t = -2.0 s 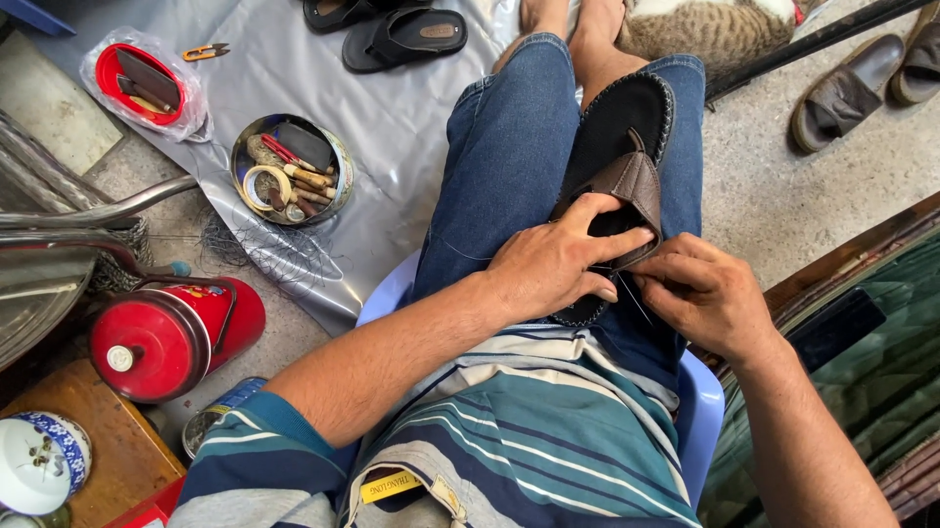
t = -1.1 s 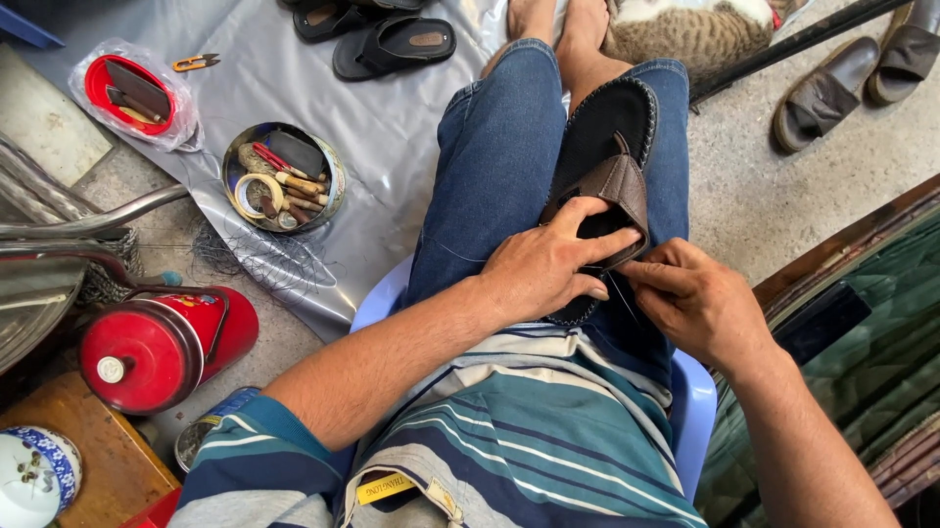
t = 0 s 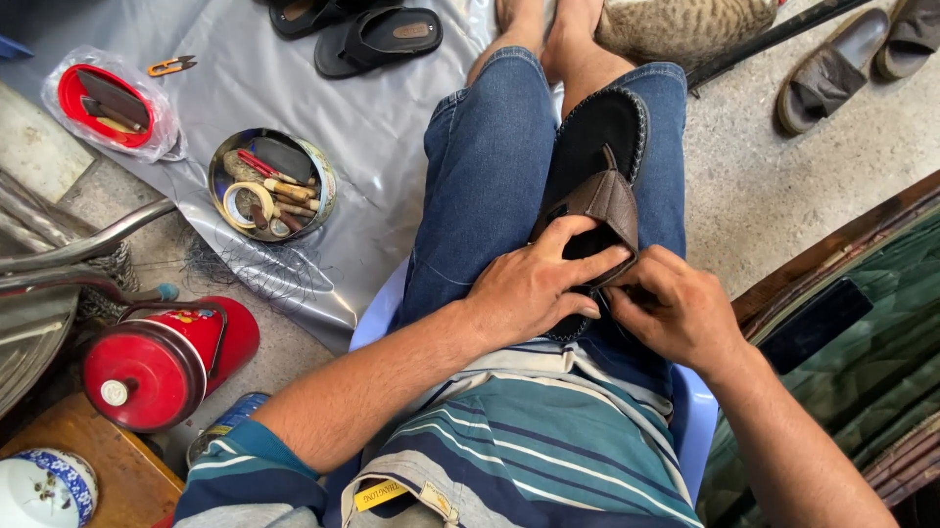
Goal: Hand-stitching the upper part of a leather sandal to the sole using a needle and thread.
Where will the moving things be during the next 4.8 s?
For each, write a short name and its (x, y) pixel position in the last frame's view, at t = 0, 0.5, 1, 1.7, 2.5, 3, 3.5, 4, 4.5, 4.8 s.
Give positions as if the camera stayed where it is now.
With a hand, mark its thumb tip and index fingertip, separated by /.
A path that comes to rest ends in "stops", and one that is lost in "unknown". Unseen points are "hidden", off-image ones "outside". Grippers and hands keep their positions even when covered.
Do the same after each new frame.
black sandal with brown leather strap: (593, 205) (590, 220) stops
stitching awl needle: (611, 286) (603, 288) (602, 288) (648, 289) (617, 308) (642, 328) (804, 282) (652, 302) (656, 298) (650, 293)
thin stitching thread: (605, 301) (551, 300) (567, 288) (622, 328) (598, 313) (605, 317) (651, 288) (595, 299) (597, 292) (587, 288)
left hand: (598, 310)/(625, 252) (522, 311)/(530, 307) (551, 286)/(546, 259) (562, 306)/(592, 274) (586, 316)/(597, 310) (569, 321)/(581, 316) (563, 321)/(577, 305) (561, 341)/(569, 351) (583, 321)/(569, 279) (555, 294)/(564, 271)
right hand: (610, 295)/(617, 282) (620, 302)/(617, 289) (613, 304)/(608, 292) (683, 319)/(644, 276) (603, 317)/(607, 321) (641, 340)/(633, 359) (789, 271)/(810, 236) (617, 300)/(617, 297) (616, 295)/(617, 298) (612, 290)/(612, 289)

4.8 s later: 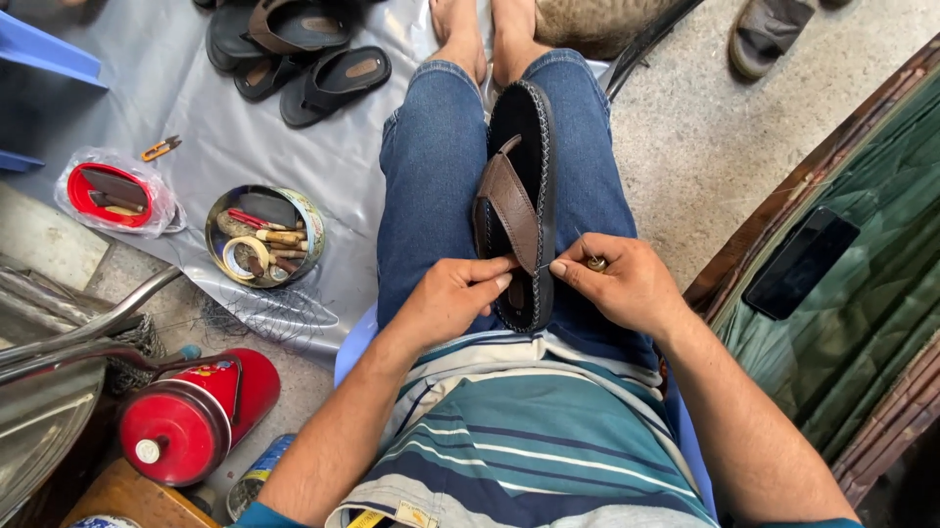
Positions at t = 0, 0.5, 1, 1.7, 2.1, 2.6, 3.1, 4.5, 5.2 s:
stitching awl needle: (593, 263) (558, 261) (546, 266) (556, 263) (546, 266) (545, 264) (562, 266) (596, 257) (579, 277)
thin stitching thread: (535, 270) (469, 283) (501, 279) (542, 275) (513, 281) (525, 266) (548, 272) (553, 266) (550, 285)
left hand: (505, 282)/(512, 259) (408, 261)/(396, 236) (529, 306)/(514, 235) (556, 298)/(553, 225) (497, 301)/(502, 278) (505, 272)/(514, 259) (518, 287)/(539, 249) (541, 269)/(545, 254) (534, 297)/(539, 290)
right hand: (557, 267)/(558, 266) (581, 279)/(558, 252) (578, 285)/(547, 270) (576, 282)/(556, 265) (564, 281)/(550, 266) (560, 281)/(547, 265) (603, 285)/(571, 257) (563, 264)/(561, 254) (564, 295)/(571, 288)

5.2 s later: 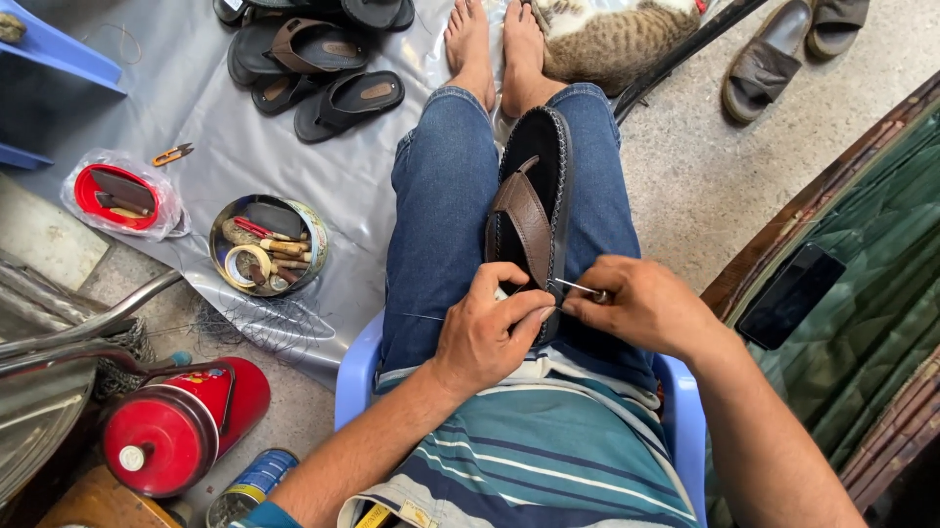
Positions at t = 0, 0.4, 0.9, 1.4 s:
stitching awl needle: (587, 290) (927, 234) (690, 277) (591, 258)
thin stitching thread: (560, 296) (604, 277) (587, 286) (558, 287)
left hand: (544, 307)/(549, 300) (538, 309)/(539, 295) (522, 305)/(524, 277) (508, 310)/(515, 288)
right hand: (573, 306)/(579, 301) (934, 193)/(916, 199) (652, 283)/(637, 255) (577, 276)/(577, 260)

